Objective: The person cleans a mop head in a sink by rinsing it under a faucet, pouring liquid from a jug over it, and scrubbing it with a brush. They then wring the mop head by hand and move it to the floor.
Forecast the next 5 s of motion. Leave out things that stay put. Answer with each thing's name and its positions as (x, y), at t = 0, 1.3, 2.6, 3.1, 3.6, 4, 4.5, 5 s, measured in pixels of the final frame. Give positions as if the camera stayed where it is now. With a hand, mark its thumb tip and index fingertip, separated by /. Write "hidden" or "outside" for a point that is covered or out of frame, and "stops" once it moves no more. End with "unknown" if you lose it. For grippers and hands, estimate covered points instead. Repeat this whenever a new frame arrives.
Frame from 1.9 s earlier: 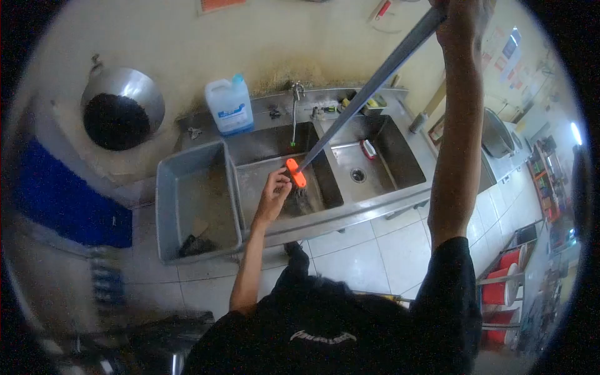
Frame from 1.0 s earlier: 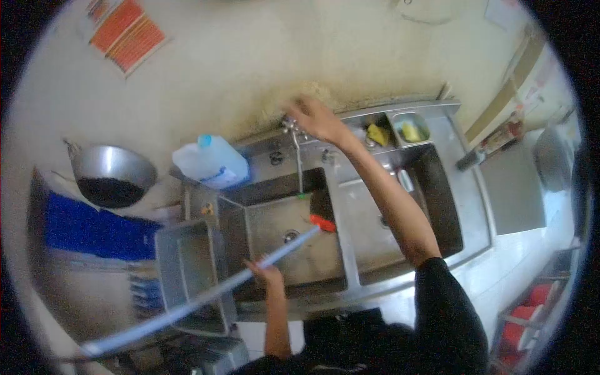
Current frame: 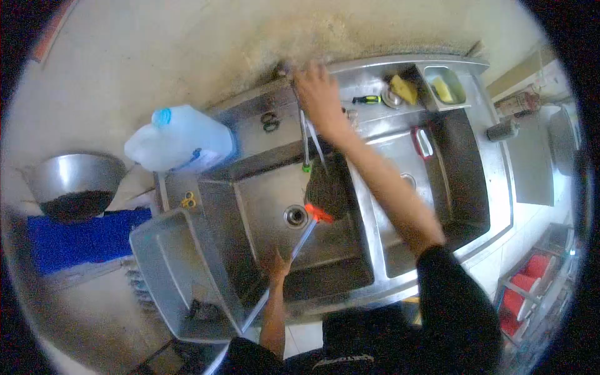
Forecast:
string mop with orange clamp and long pole: (319, 214) (312, 203) (308, 213) (307, 209) (301, 215) (303, 216) (301, 221) (301, 216)
red and white scrub brush: (423, 142) (423, 142) (299, 196) (302, 168) (293, 199) (305, 171) (300, 196) (306, 172)
left hand: (287, 252)/(275, 245) (306, 250)/(303, 262) (304, 243)/(300, 247) (297, 241)/(295, 245) (290, 241)/(289, 247) (288, 252)/(287, 245) (280, 256)/(282, 245) (287, 249)/(282, 244)
right hand: (302, 95)/(305, 72) (325, 171)/(322, 171) (293, 189)/(301, 181) (293, 174)/(298, 171) (290, 186)/(302, 179) (295, 174)/(304, 170) (303, 182)/(310, 176) (302, 181)/(312, 169)

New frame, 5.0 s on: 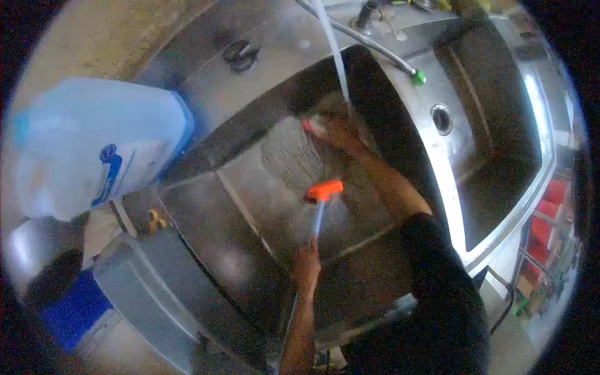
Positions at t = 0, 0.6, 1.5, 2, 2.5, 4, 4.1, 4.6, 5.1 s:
string mop with orange clamp and long pole: (324, 191) (324, 195) (325, 195) (326, 191) (322, 206) (327, 196) (327, 199) stops
red and white scrub brush: (317, 127) (329, 135) (304, 152) (297, 137) (296, 211) (297, 126) (298, 159) (349, 129) (348, 120)
left hand: (320, 244)/(310, 239) (313, 244)/(304, 251) (313, 246)/(306, 238) (313, 245)/(307, 241) (314, 244)/(309, 249) (317, 245)/(312, 254) (317, 247)/(311, 256) (316, 247)/(305, 250) (249, 214)/(225, 211)
right hand: (316, 142)/(325, 120) (319, 140)/(325, 117) (304, 151)/(313, 131) (297, 143)/(308, 132) (286, 182)/(296, 170) (304, 174)/(310, 157) (308, 168)/(316, 153) (346, 118)/(352, 114) (330, 108)/(326, 108)

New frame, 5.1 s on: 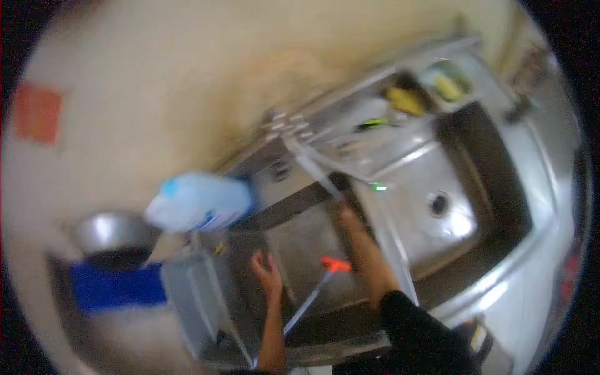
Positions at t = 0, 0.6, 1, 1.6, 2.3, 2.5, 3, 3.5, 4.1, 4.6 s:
large plastic jug of blue cleaner: (201, 202) (207, 213) (273, 286) (276, 317) (280, 317) (278, 316) (281, 317) (294, 316) (265, 297) (198, 227)
red and white scrub brush: (346, 212) (343, 204) (359, 220) (359, 220) (359, 220) (359, 220) (359, 220) (359, 220) (359, 220) (353, 212)
left hand: (269, 257)/(258, 253) (176, 220)/(166, 208) (274, 279)/(262, 258) (294, 284)/(287, 277) (305, 277)/(298, 272) (303, 275)/(295, 273) (306, 273)/(297, 273) (332, 279)/(321, 275) (264, 294)/(254, 279) (172, 232)/(161, 222)
right hand: (337, 203)/(337, 202) (331, 213)/(335, 200) (298, 299)/(311, 266) (307, 307)/(300, 305) (317, 303)/(307, 308) (315, 302)/(305, 309) (321, 302)/(310, 309) (333, 309)/(319, 312) (318, 278)/(310, 279) (351, 213)/(362, 208)

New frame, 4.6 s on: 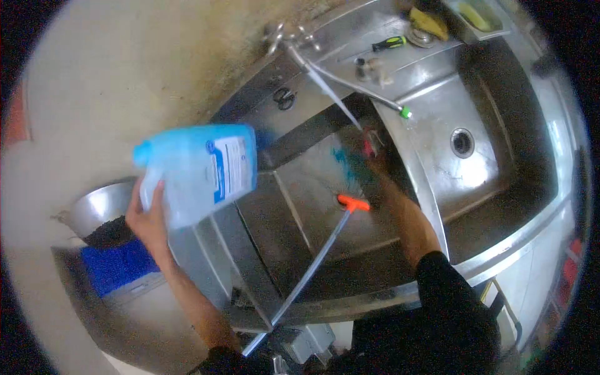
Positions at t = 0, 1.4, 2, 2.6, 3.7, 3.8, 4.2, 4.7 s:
large plastic jug of blue cleaner: (197, 173) (196, 145) stops
red and white scrub brush: (371, 144) (333, 159) (325, 158) (332, 150) (340, 179) (342, 157) (333, 142) (337, 177)
left hand: (160, 185)/(147, 176) (342, 228)/(338, 231) (341, 223)/(337, 228) (340, 223)/(336, 229) (341, 220)/(336, 227) stops
right hand: (369, 145)/(381, 140) (334, 168)/(343, 159) (323, 171)/(336, 163) (328, 159)/(342, 153) (335, 155)/(346, 142) (333, 150)/(344, 138) (328, 149)/(338, 137) (335, 162)/(344, 153)

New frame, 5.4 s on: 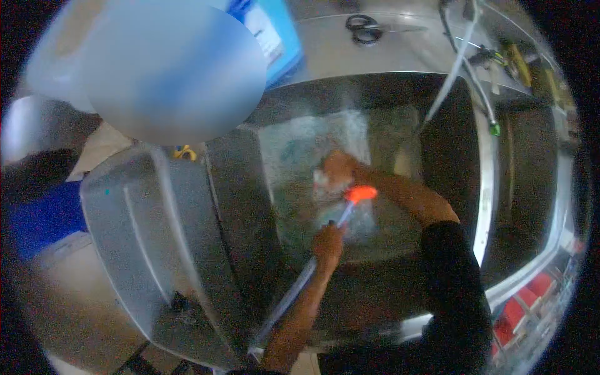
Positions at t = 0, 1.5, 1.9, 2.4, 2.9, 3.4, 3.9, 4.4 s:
string mop with orange clamp and long pole: (361, 194) (355, 202) (358, 207) (363, 201) (361, 207) (361, 200) (363, 198) (363, 195)
red and white scrub brush: (322, 179) (311, 142) (313, 184) (360, 122) (351, 185) (380, 122) (376, 165) (377, 120)
left hand: (343, 219)/(331, 226) (340, 231)/(334, 233) (342, 233)/(334, 234) (346, 232)/(337, 232) (349, 240)/(340, 241) (345, 231)/(335, 234) (351, 229)/(337, 235) (345, 227)/(332, 234)
right hand: (322, 170)/(332, 158) (310, 158)/(320, 149) (306, 154)/(323, 143) (360, 133)/(370, 135) (362, 160)/(370, 153) (378, 131)/(387, 125) (378, 148)/(391, 127) (372, 129)/(383, 114)

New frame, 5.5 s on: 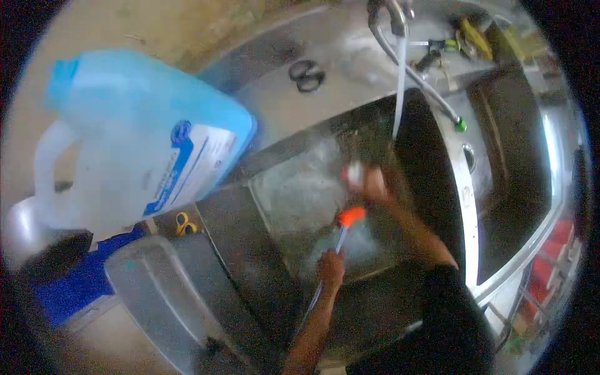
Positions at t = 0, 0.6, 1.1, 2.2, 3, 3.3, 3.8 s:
string mop with orange clamp and long pole: (352, 217) (350, 217) (351, 219) (342, 222) (343, 233) (350, 219) (352, 224)
red and white scrub brush: (353, 176) (358, 136) (329, 213) (293, 211) (306, 177) (313, 167) (346, 194)
right hand: (346, 170)/(355, 160) (347, 149)/(357, 147) (324, 196)/(335, 188) (295, 221)/(299, 207) (285, 204)/(292, 193) (308, 180)/(323, 174) (347, 182)/(353, 163)

